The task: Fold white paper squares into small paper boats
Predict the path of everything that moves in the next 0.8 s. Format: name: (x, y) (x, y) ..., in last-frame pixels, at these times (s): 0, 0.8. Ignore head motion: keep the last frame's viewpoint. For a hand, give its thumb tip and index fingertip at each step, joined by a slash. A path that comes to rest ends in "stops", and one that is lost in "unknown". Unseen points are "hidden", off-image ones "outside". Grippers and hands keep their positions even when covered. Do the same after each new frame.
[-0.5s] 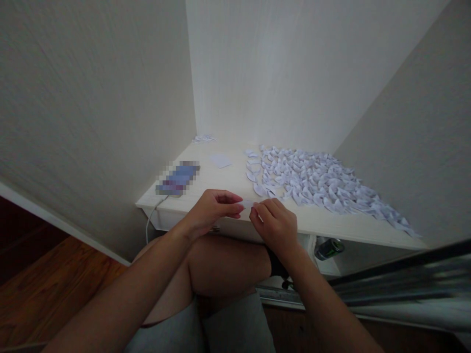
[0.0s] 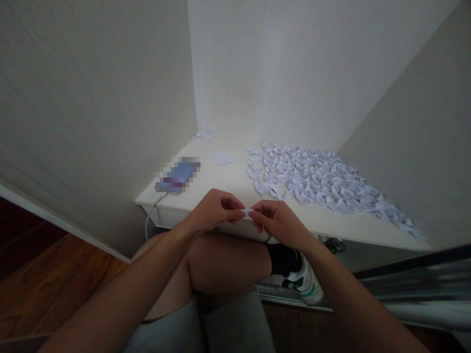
right hand: (249, 212)/(250, 221) (254, 209)/(252, 202)

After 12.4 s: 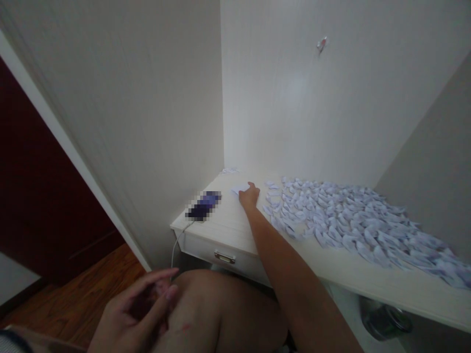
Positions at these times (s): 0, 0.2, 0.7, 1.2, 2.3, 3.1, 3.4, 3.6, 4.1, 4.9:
white paper sheet: (242, 189) (246, 187) (248, 217) (231, 214) (210, 210) (219, 205) (253, 216) (245, 234) (237, 226) (239, 230)
thin stack of white paper squares: (242, 189) (246, 187) (249, 218) (240, 217) (244, 189) (238, 191) stops
left hand: (176, 290)/(175, 272) (197, 257)/(193, 244) (244, 220)/(240, 213) (231, 217)/(223, 212) (205, 208)/(202, 207) (213, 208)/(209, 211) (234, 231)/(220, 199) (243, 232)/(240, 213) (236, 222)/(236, 218) (241, 223)/(241, 220)
right hand: (242, 192)/(248, 182) (245, 191)/(254, 178) (253, 221)/(255, 211) (238, 228)/(243, 206) (249, 192)/(252, 188) (223, 213)/(223, 213) (252, 209)/(253, 209) (245, 226)/(251, 223) (245, 234)/(242, 236) (243, 222)/(249, 225)

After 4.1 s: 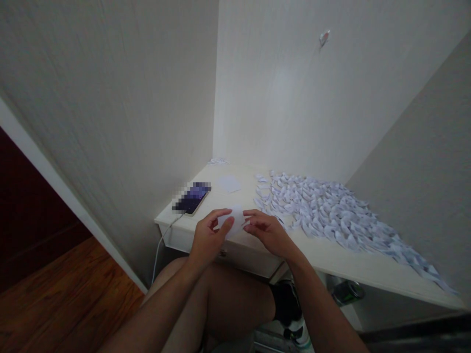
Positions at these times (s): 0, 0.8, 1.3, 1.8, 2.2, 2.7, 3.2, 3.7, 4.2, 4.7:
left hand: (234, 217)/(232, 212) (237, 217)/(236, 213) (237, 219)/(237, 215) (237, 220)/(239, 217) (236, 220)/(238, 217) (237, 217)/(233, 212) (237, 220)/(233, 216) (233, 217)/(234, 221) (236, 216)/(237, 221) (233, 220)/(230, 217)
right hand: (243, 228)/(240, 231) (239, 216)/(245, 219) (241, 216)/(243, 218) (242, 216)/(241, 219) (243, 217)/(242, 222) (246, 213)/(246, 221) (246, 214)/(246, 223) (238, 219)/(238, 226) (237, 220)/(235, 228) (243, 218)/(244, 226)

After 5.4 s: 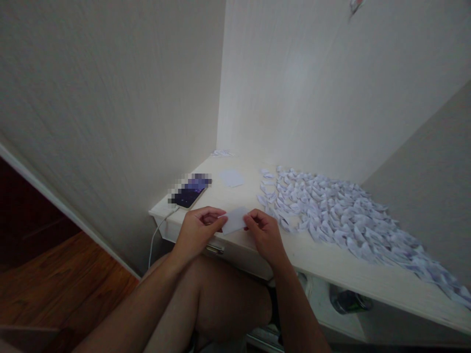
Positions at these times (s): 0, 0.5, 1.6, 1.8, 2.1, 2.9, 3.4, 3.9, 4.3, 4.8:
white paper sheet: (234, 220) (232, 225) (235, 207) (265, 215) (244, 215) (248, 218) (258, 238) (273, 257) (270, 263) (264, 247)
left hand: (230, 217)/(227, 214) (235, 218)/(233, 219) (218, 205)/(217, 213) (202, 197)/(200, 204) (245, 224)/(242, 225) (243, 225)/(247, 236) (238, 236)/(254, 230) (253, 256)/(265, 248) (252, 262)/(264, 261) (254, 253)/(257, 253)
right hand: (244, 215)/(244, 225) (241, 219)/(244, 230) (250, 212)/(245, 223) (269, 220)/(262, 229) (256, 216)/(253, 230) (259, 221)/(254, 232) (272, 239)/(266, 237) (279, 248)/(280, 253) (275, 252)/(276, 261) (270, 262)/(269, 251)

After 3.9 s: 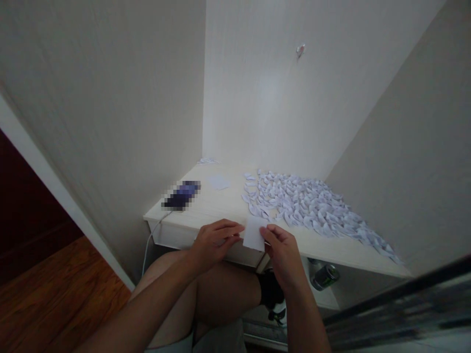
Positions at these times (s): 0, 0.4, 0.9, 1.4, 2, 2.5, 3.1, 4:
white paper sheet: (255, 234) (253, 240) (247, 227) (244, 226) (240, 225) (238, 230) (237, 232) (237, 234)
left hand: (239, 236)/(248, 229) (240, 241)/(248, 239) (240, 233)/(242, 233) (239, 227)/(233, 222) (236, 225)/(235, 218) (238, 225)/(235, 220) (236, 226)/(234, 228) (237, 228)/(236, 231)
right hand: (258, 227)/(260, 233) (256, 230)/(257, 238) (252, 236)/(251, 229) (246, 225)/(247, 228) (243, 222)/(246, 220) (242, 225)/(239, 230) (243, 227)/(239, 233) (240, 227)/(237, 234)

